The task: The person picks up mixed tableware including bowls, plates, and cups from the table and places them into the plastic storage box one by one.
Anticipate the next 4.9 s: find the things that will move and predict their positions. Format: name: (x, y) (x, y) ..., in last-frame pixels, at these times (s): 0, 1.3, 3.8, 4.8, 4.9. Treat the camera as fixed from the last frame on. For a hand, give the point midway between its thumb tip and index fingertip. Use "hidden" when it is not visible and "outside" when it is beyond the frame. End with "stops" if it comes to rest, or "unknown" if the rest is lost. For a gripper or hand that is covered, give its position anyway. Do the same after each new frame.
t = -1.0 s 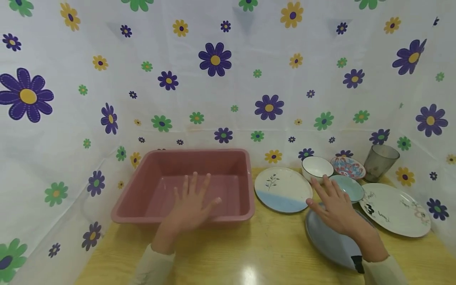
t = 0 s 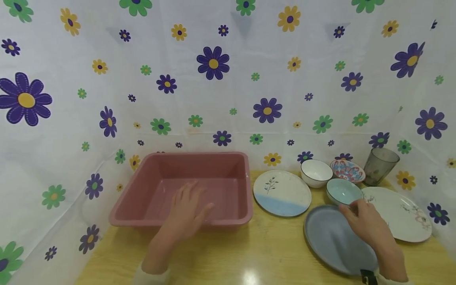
left hand: (203, 192) (208, 200) (213, 204) (222, 206) (226, 207)

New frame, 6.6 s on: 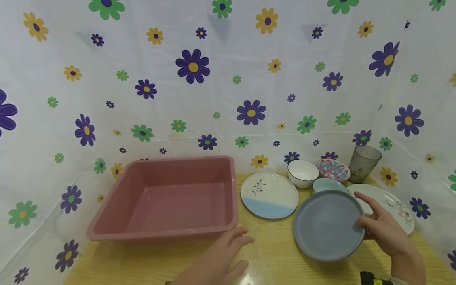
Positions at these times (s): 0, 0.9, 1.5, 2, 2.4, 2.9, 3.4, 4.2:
gray-blue round plate: (329, 225) (342, 202) (341, 200) (331, 199) (322, 201) (315, 200) (312, 200) (306, 200)
left hand: (243, 241) (258, 217) (268, 196) (266, 193) (268, 193) (266, 193) (265, 193) (260, 192)
right hand: (338, 200) (359, 192) (359, 189) (352, 187) (344, 186) (337, 185) (334, 186) (327, 186)

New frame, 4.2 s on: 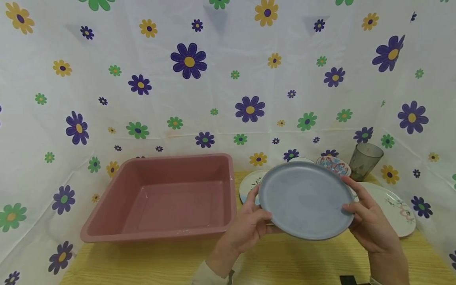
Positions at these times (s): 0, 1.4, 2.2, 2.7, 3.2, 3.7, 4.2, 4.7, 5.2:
gray-blue round plate: (306, 200) (278, 190) (254, 190) (242, 191) (238, 189) (227, 185) (219, 182) (213, 181) (199, 179)
left hand: (259, 192) (233, 184) (212, 185) (202, 185) (198, 184) (189, 182) (182, 181) (177, 181) (166, 181)
right hand: (327, 186) (301, 176) (278, 177) (267, 179) (264, 180) (259, 182) (255, 187) (252, 194) (245, 198)

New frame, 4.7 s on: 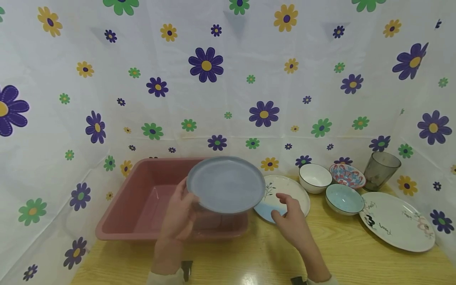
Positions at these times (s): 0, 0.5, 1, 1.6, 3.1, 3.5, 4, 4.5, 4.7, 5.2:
gray-blue round plate: (226, 184) (212, 182) (205, 181) (198, 181) (183, 185) (180, 188) (177, 189) (175, 190) stops
left hand: (190, 183) (179, 182) (173, 183) (167, 184) (155, 190) (154, 192) stops
right hand: (264, 199) (257, 202) (246, 202) (239, 204) (234, 207) stops

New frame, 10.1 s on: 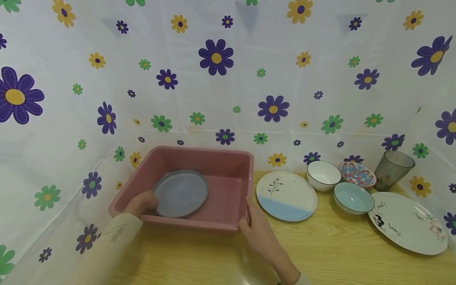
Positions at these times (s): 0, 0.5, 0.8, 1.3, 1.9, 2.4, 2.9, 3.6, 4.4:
right hand: (237, 202) (237, 202) (237, 202) (247, 196) (269, 206) (286, 204) (298, 206) (298, 208) (297, 211)

